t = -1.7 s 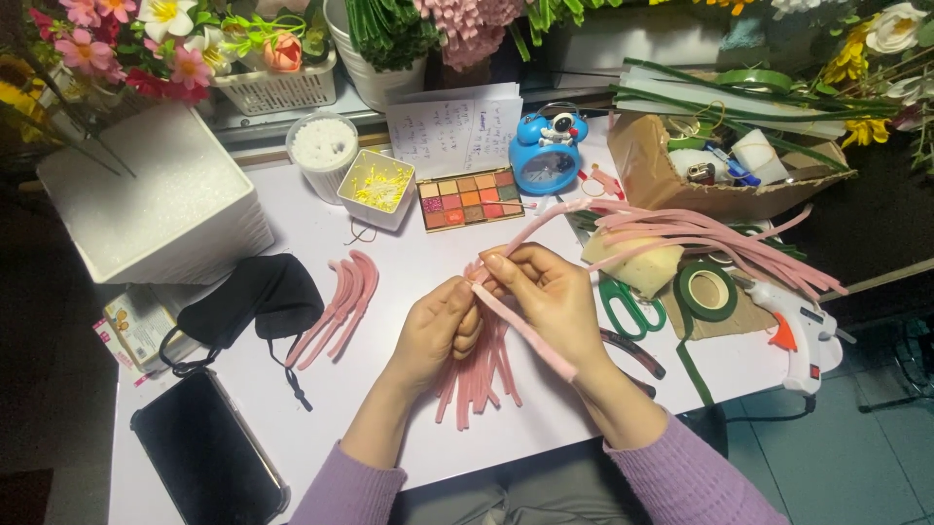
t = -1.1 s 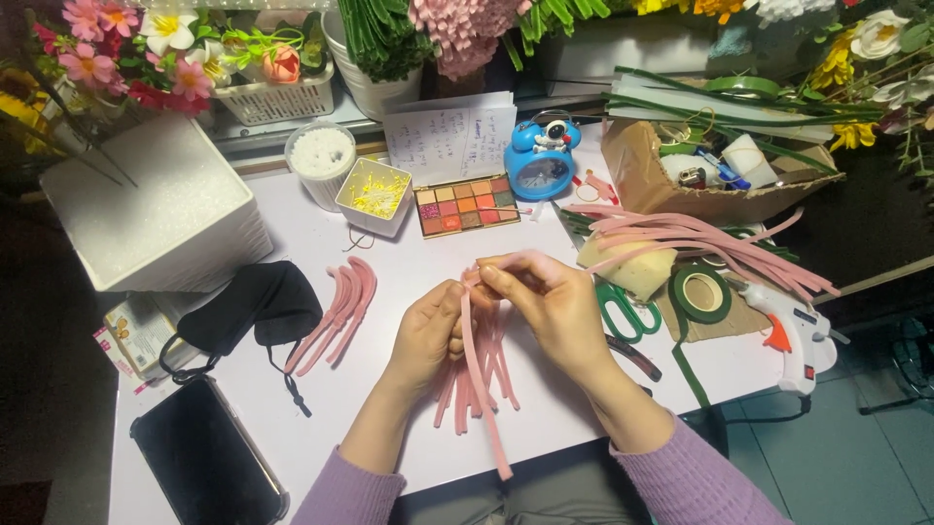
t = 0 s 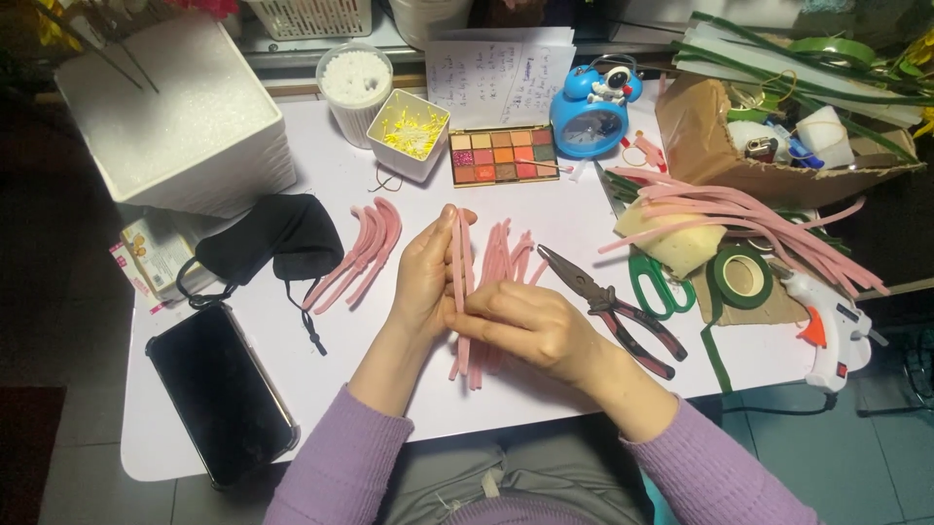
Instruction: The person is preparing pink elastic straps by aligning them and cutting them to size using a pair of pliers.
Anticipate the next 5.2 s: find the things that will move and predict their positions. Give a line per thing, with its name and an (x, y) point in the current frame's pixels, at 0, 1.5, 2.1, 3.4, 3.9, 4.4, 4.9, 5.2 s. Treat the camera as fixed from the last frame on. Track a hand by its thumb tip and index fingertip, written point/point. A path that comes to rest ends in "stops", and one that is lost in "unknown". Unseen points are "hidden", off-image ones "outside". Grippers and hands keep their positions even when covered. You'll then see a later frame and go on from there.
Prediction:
pink pipe cleaner bundle with two long ends: (461, 277) (527, 241) (536, 239) (552, 258) (540, 266) (546, 281) (553, 285) (556, 290)
left hand: (449, 210)/(473, 219) (517, 252)/(535, 248) (519, 257)/(542, 260) (536, 270)/(555, 289) (522, 268)/(540, 281) (533, 278)/(542, 302) (536, 282)/(546, 308) (540, 286)/(547, 314)
right hand: (465, 326)/(448, 324) (525, 238)/(532, 235) (528, 231)/(534, 241) (603, 220)/(606, 217) (542, 278)/(528, 262) (562, 284)/(545, 273) (561, 276)/(548, 267) (560, 286)/(557, 282)

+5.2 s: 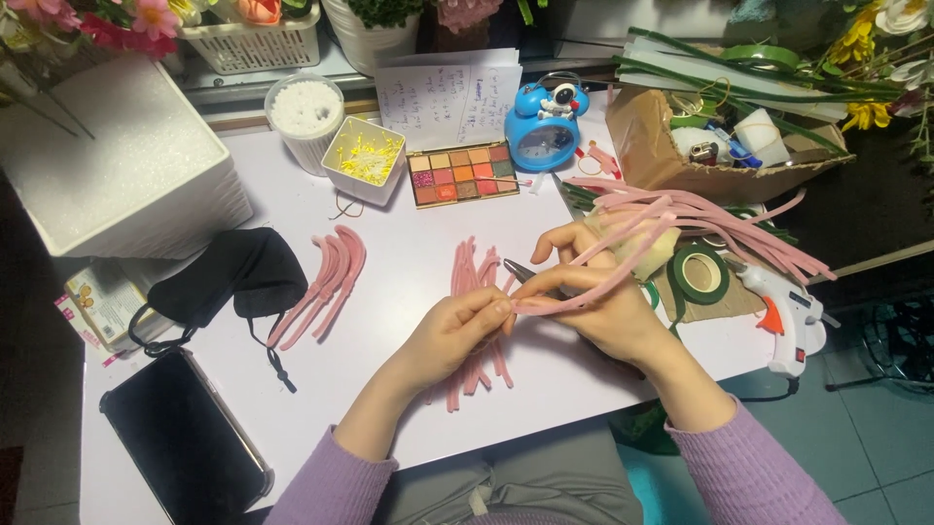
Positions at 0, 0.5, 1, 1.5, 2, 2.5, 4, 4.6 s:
pink pipe cleaner bundle with two long ends: (521, 306) (517, 299) (508, 298) (512, 299) (525, 293) (546, 306) (573, 341) (598, 355)
left hand: (507, 302)/(516, 329) (501, 301)/(513, 328) (495, 297)/(507, 325) (499, 305)/(512, 330) (511, 299)/(525, 289) (536, 317)/(537, 303) (573, 348)/(575, 349) (588, 373)/(546, 348)
right hand: (524, 303)/(520, 299) (559, 269)/(548, 251) (518, 309)/(505, 301) (519, 306)/(511, 303) (526, 298)/(527, 299) (563, 313)/(560, 309) (602, 377)/(646, 387) (614, 367)/(607, 363)

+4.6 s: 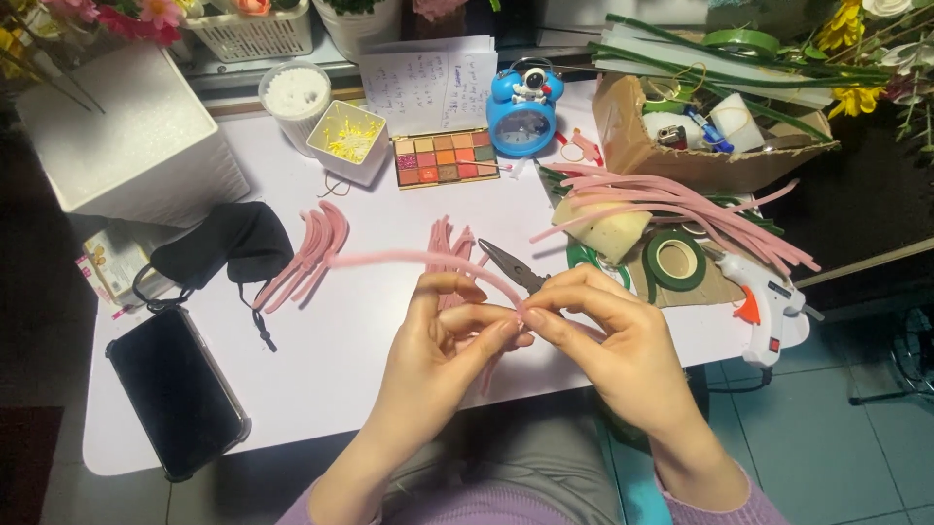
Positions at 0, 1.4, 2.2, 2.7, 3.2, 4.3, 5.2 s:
pink pipe cleaner bundle with two long ends: (518, 309) (516, 329) (516, 328) (519, 330) (523, 330) (515, 330) (523, 356)
left hand: (509, 326)/(476, 304) (515, 332)/(516, 334) (506, 313)/(509, 311) (522, 327)/(520, 314) (520, 324)/(520, 313) (513, 327)/(521, 321) (527, 317)/(550, 299)
right hand: (528, 318)/(524, 316) (532, 316)/(531, 324) (531, 331)/(522, 314) (533, 336)/(537, 315) (526, 344)/(533, 321) (527, 344)/(534, 331) (534, 332)/(538, 321)

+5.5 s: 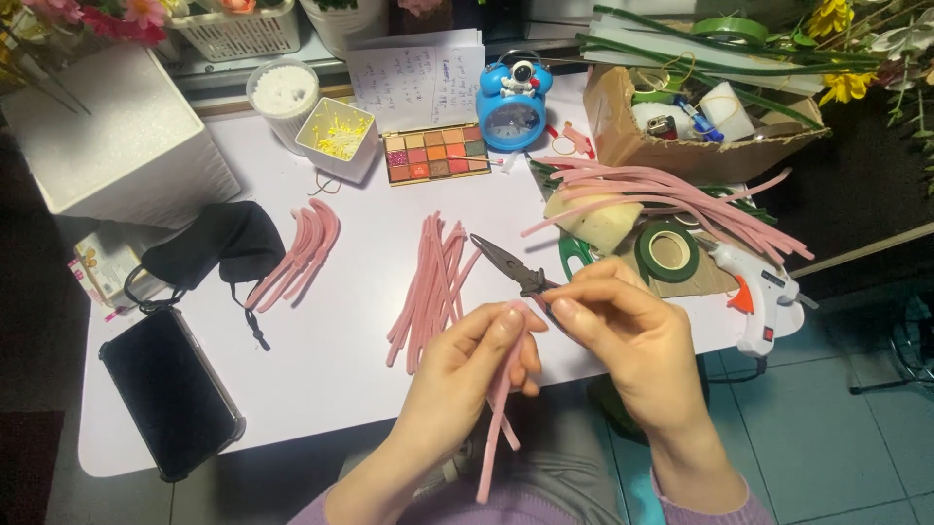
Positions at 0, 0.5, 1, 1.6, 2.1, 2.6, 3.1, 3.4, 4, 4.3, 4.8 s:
pink pipe cleaner bundle with two long ends: (506, 362) (531, 386) (538, 335) (558, 381) (556, 396) (558, 390) (547, 383) (567, 389) (570, 302) (572, 308) (533, 281)
left hand: (515, 314)/(544, 331) (548, 357)/(587, 376) (538, 339)/(549, 373) (562, 348)/(587, 392) (565, 359)/(594, 404) (557, 351)/(585, 400) (540, 345)/(548, 341) (543, 354)/(548, 326) (506, 305)/(505, 309) (511, 340)/(526, 336) (495, 324)/(508, 332)
right hand: (560, 307)/(548, 298) (562, 341)/(554, 340) (557, 324)/(552, 324) (594, 353)/(572, 330) (580, 346)/(568, 350) (571, 330)/(565, 334) (556, 319)/(558, 323) (536, 327)/(543, 325) (550, 335)/(530, 285) (556, 311)/(537, 308) (529, 326)/(524, 306)

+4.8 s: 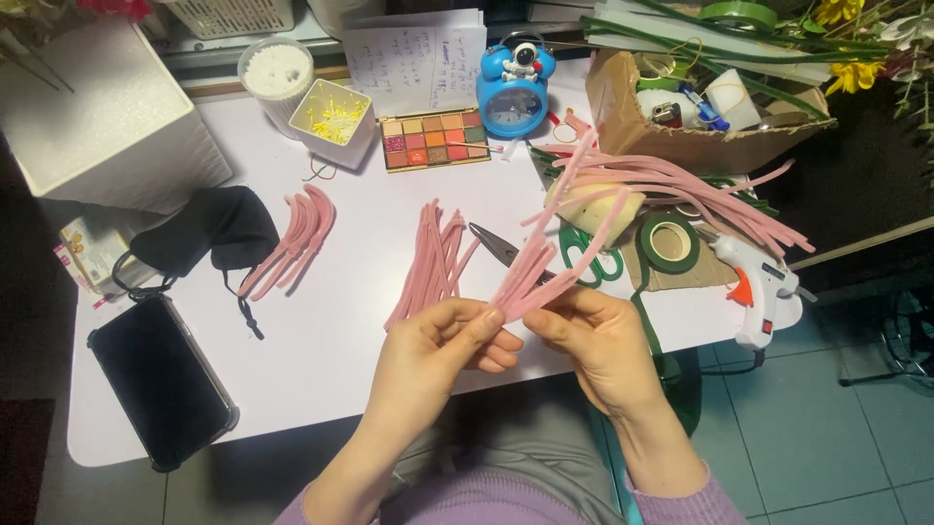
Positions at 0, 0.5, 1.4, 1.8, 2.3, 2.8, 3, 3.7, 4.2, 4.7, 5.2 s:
pink pipe cleaner bundle with two long ends: (534, 271) (516, 261) (542, 278) (528, 298) (532, 310) (524, 315) (504, 307) (521, 310) (533, 321) (545, 351) (542, 323)
left hand: (496, 315)/(508, 323) (498, 320)/(508, 325) (513, 338)/(519, 344) (502, 324)/(506, 366) (504, 331)/(519, 367) (505, 338)/(532, 345) (495, 319)/(528, 331) (502, 327)/(534, 323) (512, 329)/(542, 347) (537, 353)/(557, 390) (509, 328)/(555, 368)
right hand: (529, 317)/(524, 297) (552, 299)/(563, 280) (567, 282)/(508, 276) (542, 321)/(485, 306) (544, 330)/(488, 316) (544, 336)/(488, 306) (563, 293)/(552, 259) (528, 277)/(521, 291) (531, 305)/(544, 318) (561, 360)/(541, 335) (554, 308)/(547, 310)

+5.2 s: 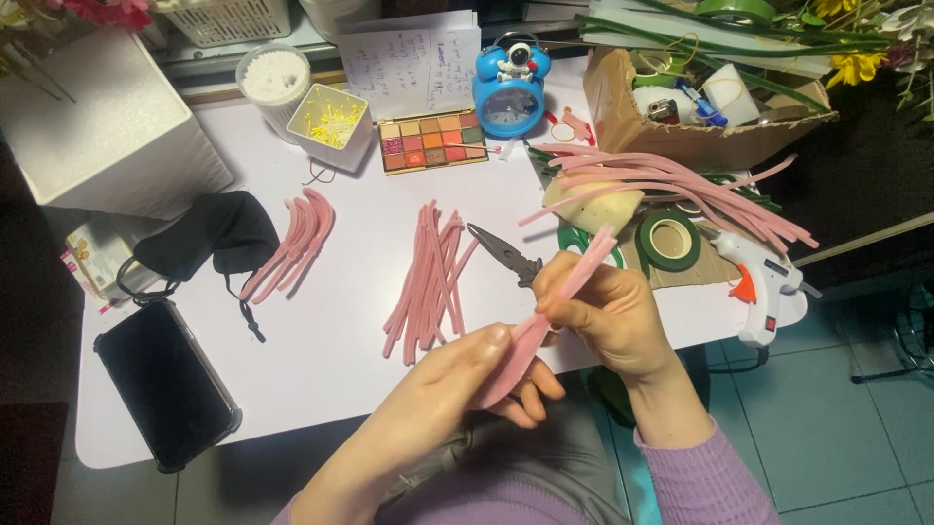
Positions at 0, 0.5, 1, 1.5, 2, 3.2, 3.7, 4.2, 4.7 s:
pink pipe cleaner bundle with two long ends: (537, 324) (538, 321) (536, 351) (551, 325) (537, 332) (528, 326) (522, 320) (527, 334) (528, 320)
left hand: (503, 329)/(551, 368) (512, 348)/(533, 370) (520, 377)/(561, 375) (506, 380)/(535, 363) (521, 369)/(533, 367) (520, 337)/(534, 367) (516, 330)/(534, 359) (516, 340)/(539, 366) (514, 328)/(533, 352)
right hand: (549, 308)/(543, 310) (548, 302)/(542, 307) (542, 336)/(536, 340) (565, 310)/(556, 314) (545, 318)/(546, 318) (540, 318)/(530, 299) (531, 329)/(529, 313) (530, 332)/(529, 328) (548, 305)/(554, 304)

